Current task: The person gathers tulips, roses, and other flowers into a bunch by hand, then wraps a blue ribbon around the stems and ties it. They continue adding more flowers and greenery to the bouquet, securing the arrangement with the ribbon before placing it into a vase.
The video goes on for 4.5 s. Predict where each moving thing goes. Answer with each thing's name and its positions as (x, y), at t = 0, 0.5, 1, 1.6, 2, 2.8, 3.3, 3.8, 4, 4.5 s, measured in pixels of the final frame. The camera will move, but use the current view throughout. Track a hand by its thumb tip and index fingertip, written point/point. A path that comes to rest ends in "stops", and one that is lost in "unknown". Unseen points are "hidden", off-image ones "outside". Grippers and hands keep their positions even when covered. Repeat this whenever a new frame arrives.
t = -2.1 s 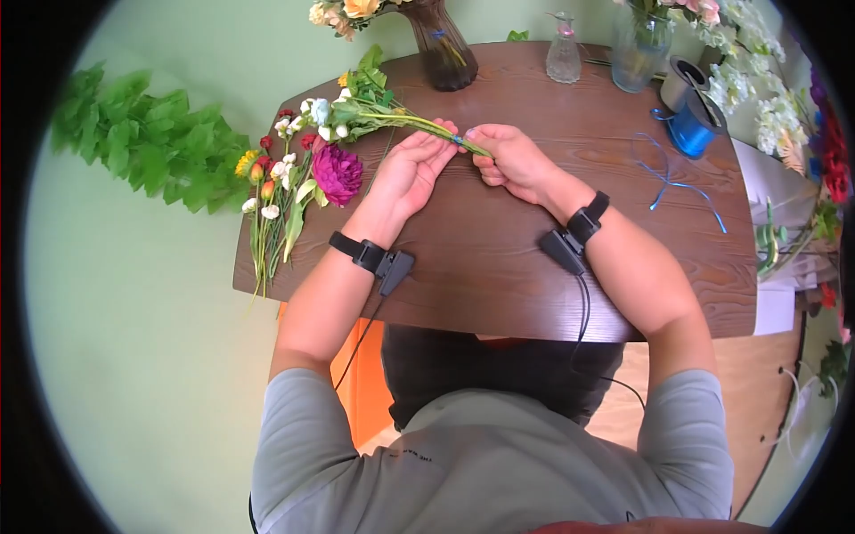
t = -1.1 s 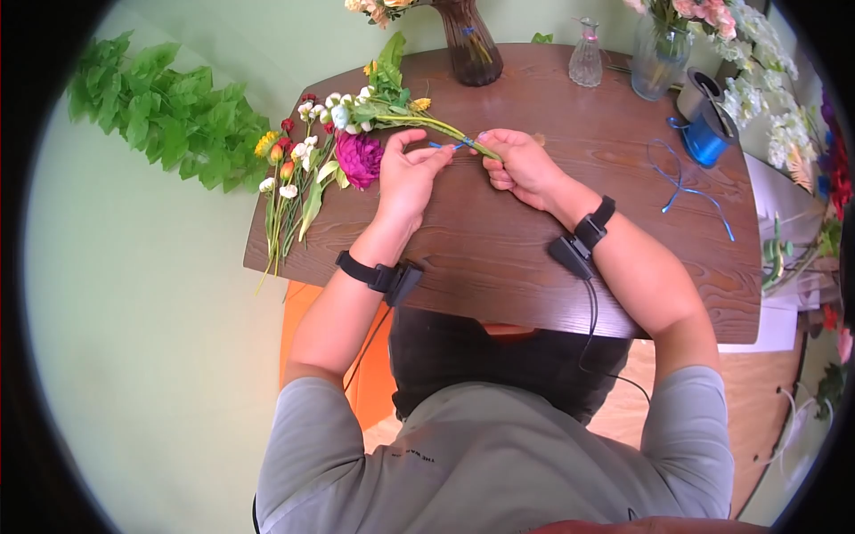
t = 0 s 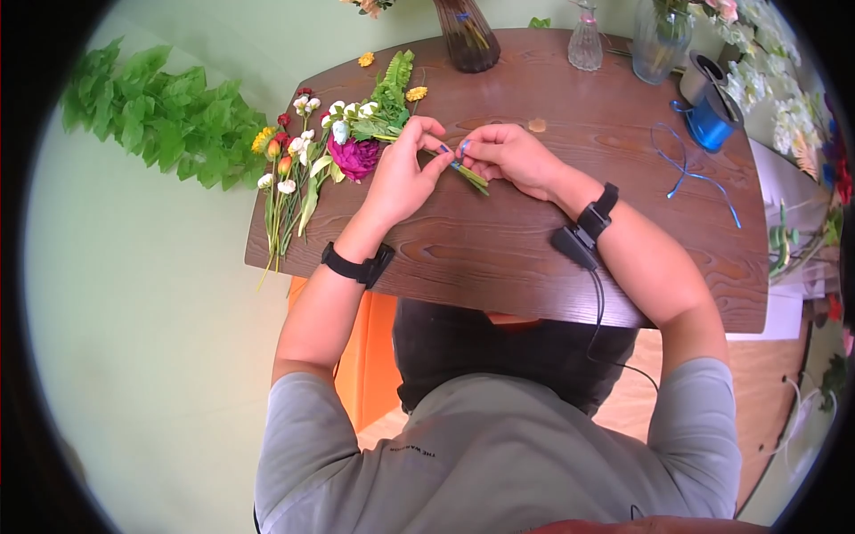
bouquet of white and pale blue flowers with greenery: (382, 123) (384, 124) (387, 125) (393, 132) (394, 132) (394, 130) (392, 128) (398, 128) stops
short blue ribbon tie: (454, 160) (454, 163) (458, 168) (459, 180) (463, 182) (462, 175) (461, 169) (470, 179) stops
left hand: (450, 156)/(439, 134) (446, 159)/(435, 136) (449, 165)/(440, 140) (452, 175)/(450, 150) (458, 177)/(455, 147) (460, 171)/(450, 146) (455, 160)/(444, 137) (460, 158)/(448, 138) (460, 156)/(448, 138) (445, 192)/(437, 189)
right hand: (465, 145)/(460, 155) (467, 147)/(456, 154) (469, 151)/(462, 159) (468, 146)/(460, 151) (470, 147)/(464, 149) (471, 157)/(464, 141) (465, 164)/(461, 156) stops

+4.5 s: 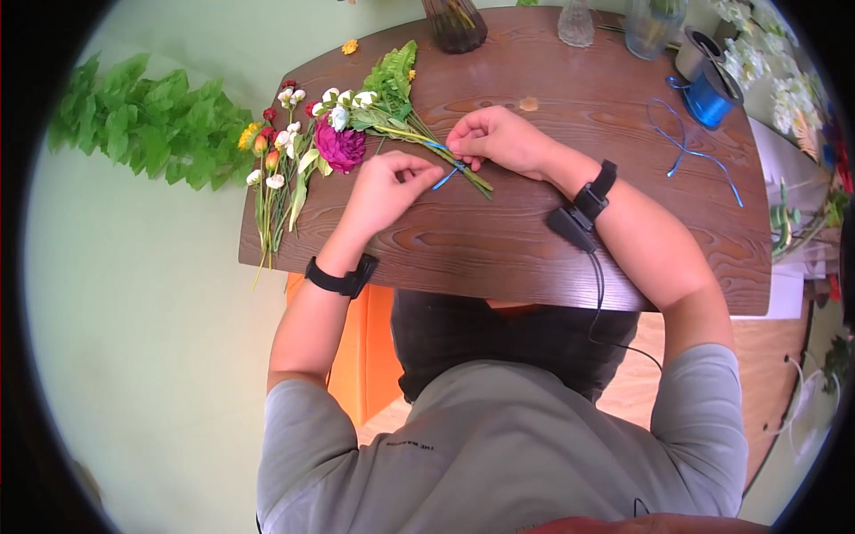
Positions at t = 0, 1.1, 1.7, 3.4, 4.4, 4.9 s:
left hand: (434, 178)/(427, 175) (452, 173)/(447, 166) (445, 173)/(440, 166) (432, 183)/(433, 175) (440, 152)/(437, 146) (442, 148)/(442, 146)

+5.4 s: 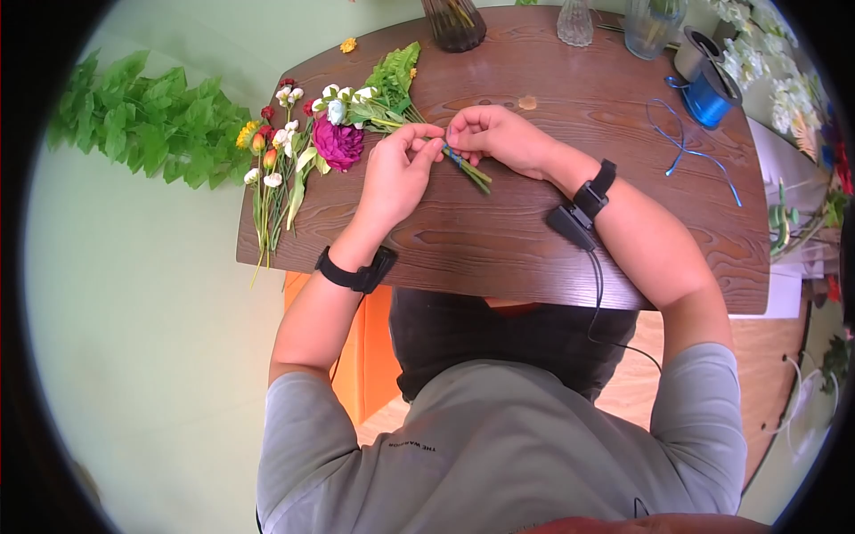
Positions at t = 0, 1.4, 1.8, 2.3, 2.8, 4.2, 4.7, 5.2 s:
short blue ribbon tie: (452, 155) (455, 155) (456, 153) (456, 149) (454, 148) (455, 142) (455, 137) (455, 136)
left hand: (438, 144)/(439, 136) (449, 150)/(440, 148) (452, 148)/(440, 147) (451, 147)/(444, 137) (452, 148)/(446, 137) (452, 142)/(445, 134) (443, 145)/(438, 143) (437, 160)/(435, 162)
right hand: (450, 140)/(449, 144) (452, 137)/(447, 140) (453, 136)/(450, 139) (453, 137)/(449, 138) (452, 138)/(446, 138) (454, 130)/(446, 130) (459, 118)/(452, 117) (461, 113)/(455, 116)

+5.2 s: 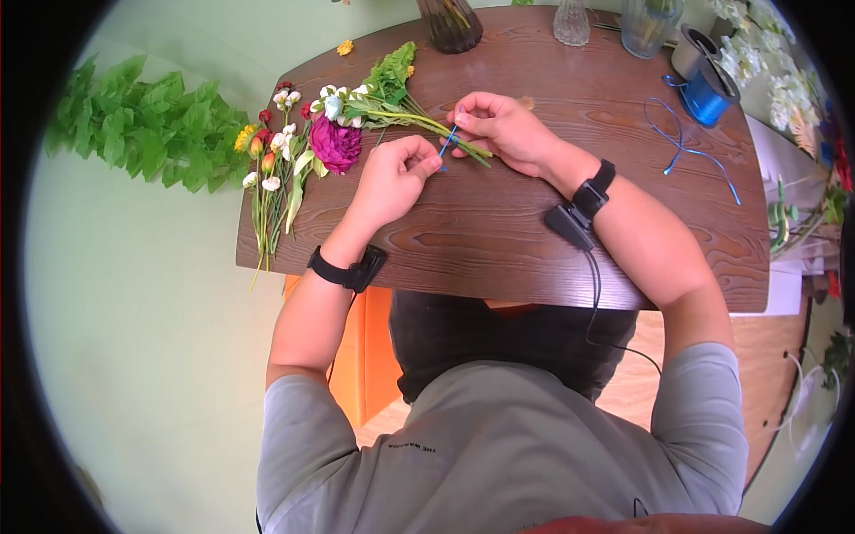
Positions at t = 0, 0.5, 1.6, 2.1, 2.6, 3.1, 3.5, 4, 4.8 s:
bouquet of white and pale blue flowers with greenery: (381, 108) (382, 110) (438, 19) (441, 3) outside outside outside outside outside
short blue ribbon tie: (452, 138) (451, 138) (470, 122) (480, 124) (569, 123) (570, 20) outside outside hidden
left hand: (434, 162)/(432, 165) (419, 129)/(428, 141) (441, 89)/(455, 83) (434, 88)/(449, 83) stops
right hand: (457, 115)/(452, 118) (456, 125)/(449, 125) (473, 90)/(448, 89) (474, 80)/(460, 71) (558, 74)/(537, 61) outside outside outside outside

